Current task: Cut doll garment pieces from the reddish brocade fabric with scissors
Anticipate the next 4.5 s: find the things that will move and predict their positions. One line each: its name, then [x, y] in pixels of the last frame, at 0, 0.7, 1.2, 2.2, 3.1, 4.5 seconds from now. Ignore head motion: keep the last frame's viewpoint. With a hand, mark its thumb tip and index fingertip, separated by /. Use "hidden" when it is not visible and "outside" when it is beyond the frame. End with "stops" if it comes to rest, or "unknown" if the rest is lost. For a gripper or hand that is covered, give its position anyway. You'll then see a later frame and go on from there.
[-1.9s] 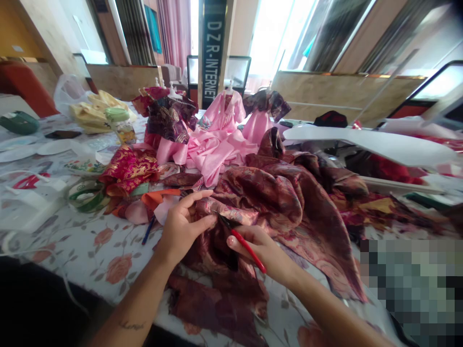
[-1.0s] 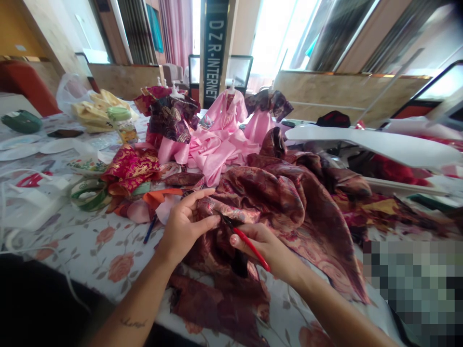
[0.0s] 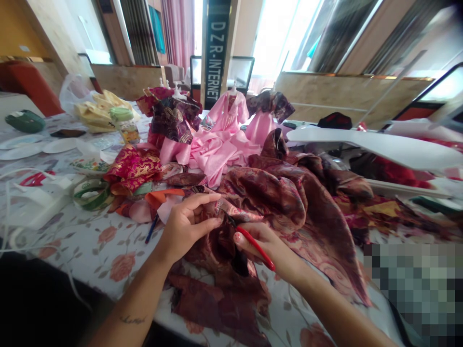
red-handled scissors: [242, 231] [241, 233] [240, 231] [234, 228] [233, 228] [274, 225]
large reddish brocade fabric: [273, 207] [273, 207] [273, 207] [271, 206] [272, 207] [271, 196]
left hand: [222, 219]/[221, 196] [224, 223]/[222, 198] [224, 222]/[221, 196] [224, 225]/[221, 195] [225, 227]/[221, 193] [213, 229]/[210, 189]
right hand: [230, 235]/[251, 249] [230, 234]/[251, 250] [227, 235]/[250, 250] [221, 230]/[244, 245] [219, 232]/[241, 243] [272, 233]/[277, 228]

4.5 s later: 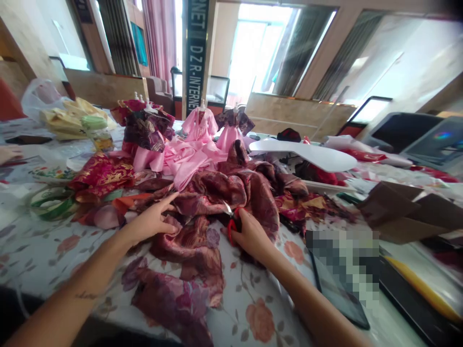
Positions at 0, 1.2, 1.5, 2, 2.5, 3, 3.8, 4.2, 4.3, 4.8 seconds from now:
red-handled scissors: [232, 220] [243, 212] [251, 221] [256, 222] stops
large reddish brocade fabric: [228, 195] [227, 170] stops
small purple-red brocade garment piece: [184, 275] [184, 275] [203, 264] [202, 273] [218, 272] [215, 283] [211, 276] [208, 249] stops
left hand: [179, 227]/[179, 191] [203, 203]/[204, 186] [208, 217]/[209, 216] [188, 234]/[193, 213] [231, 253]/[233, 226] [233, 240]/[238, 222] [241, 322]/[254, 322] unknown
right hand: [231, 227]/[235, 223] [244, 213]/[247, 219] [253, 229]/[260, 235] [236, 298]/[218, 270] [241, 255]/[235, 255] [241, 260]/[233, 262] [240, 262]/[230, 265] [236, 250]/[231, 235] [233, 251]/[230, 234] [237, 257]/[229, 245]

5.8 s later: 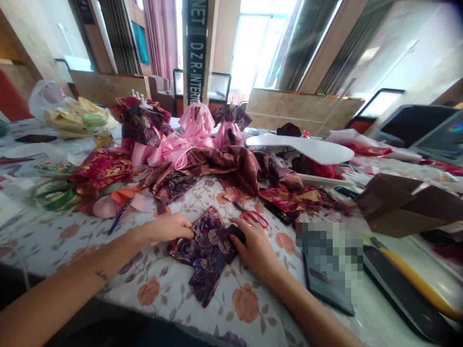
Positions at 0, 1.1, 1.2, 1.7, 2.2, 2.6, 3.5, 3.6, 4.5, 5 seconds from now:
small purple-red brocade garment piece: [207, 251] [198, 254] [198, 254] [201, 250] [199, 254] [198, 253] [198, 251] [198, 252] [200, 246] [198, 247]
left hand: [196, 235]/[194, 243] [207, 232]/[208, 209] [213, 229]/[211, 220] [208, 218]/[205, 216] [205, 227]/[209, 212] [202, 214]/[205, 198] [202, 212]/[202, 208] [199, 214]/[202, 221] [198, 222]/[200, 206] [199, 218]/[200, 206]
right hand: [234, 233]/[230, 220] [209, 263]/[201, 237] [210, 263]/[200, 238] [226, 227]/[229, 210] [217, 221]/[219, 225] [217, 225]/[218, 229] [218, 222]/[217, 226] [218, 223]/[218, 224] [226, 228]/[238, 227] [226, 229]/[236, 228]

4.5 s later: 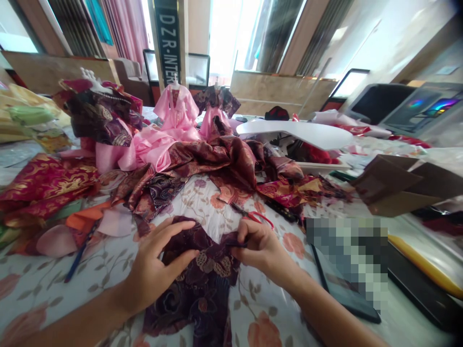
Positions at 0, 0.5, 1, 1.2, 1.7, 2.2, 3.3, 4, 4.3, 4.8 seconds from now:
left hand: [190, 245]/[191, 224] [192, 240]/[191, 220] [187, 230]/[187, 216] [191, 235]/[194, 232] [193, 244]/[192, 251] [189, 240]/[184, 248] [188, 235]/[192, 230] [193, 243]/[193, 228] [199, 252]/[201, 239] [199, 259]/[203, 247]
right hand: [228, 250]/[244, 245] [227, 248]/[240, 244] [227, 247]/[240, 243] [228, 242]/[242, 238] [228, 248]/[234, 251] [224, 242]/[236, 247] [223, 239]/[224, 225] [221, 249]/[222, 251] [221, 250]/[223, 249] [222, 248]/[222, 247]

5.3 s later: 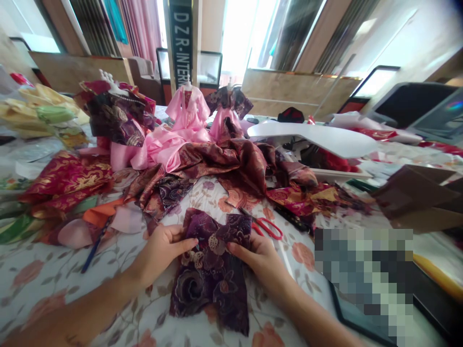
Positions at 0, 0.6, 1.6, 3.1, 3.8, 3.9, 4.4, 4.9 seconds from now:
small purple-red brocade garment piece: [213, 266] [213, 253] [217, 246] [198, 237] [195, 234] [195, 233] [204, 256] [205, 266]
left hand: [200, 241]/[201, 240] [194, 229]/[190, 233] [198, 243]/[191, 245] [192, 232]/[191, 216] [188, 226]/[188, 209] [188, 227]/[188, 213] [190, 260]/[196, 238] [175, 267]/[175, 248]
right hand: [228, 245]/[226, 245] [225, 242]/[225, 242] [230, 238]/[229, 236] [225, 249]/[229, 252] [225, 248]/[231, 256] [225, 249]/[231, 256] [233, 257]/[236, 259] [239, 248]/[239, 247]

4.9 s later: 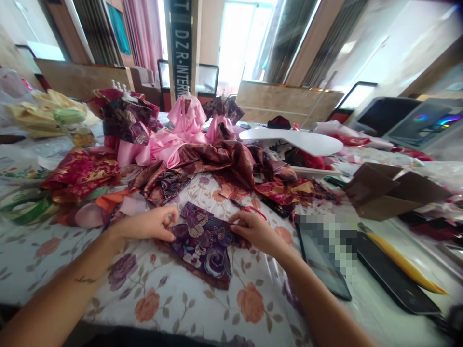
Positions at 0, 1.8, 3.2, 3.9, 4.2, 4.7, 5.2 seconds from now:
small purple-red brocade garment piece: [201, 241] [203, 249] [205, 245] [204, 241] [204, 240] [200, 239] [210, 246]
left hand: [177, 240]/[177, 226] [207, 228]/[203, 228] [208, 224]/[203, 227] [203, 219]/[198, 224] [197, 215]/[195, 217] [197, 211]/[193, 213] [214, 221]/[217, 215]
right hand: [230, 227]/[230, 227] [229, 230]/[229, 232] [235, 216]/[235, 226] [234, 216]/[234, 223] [233, 216]/[232, 221] [231, 218]/[229, 221] [230, 221]/[228, 223]

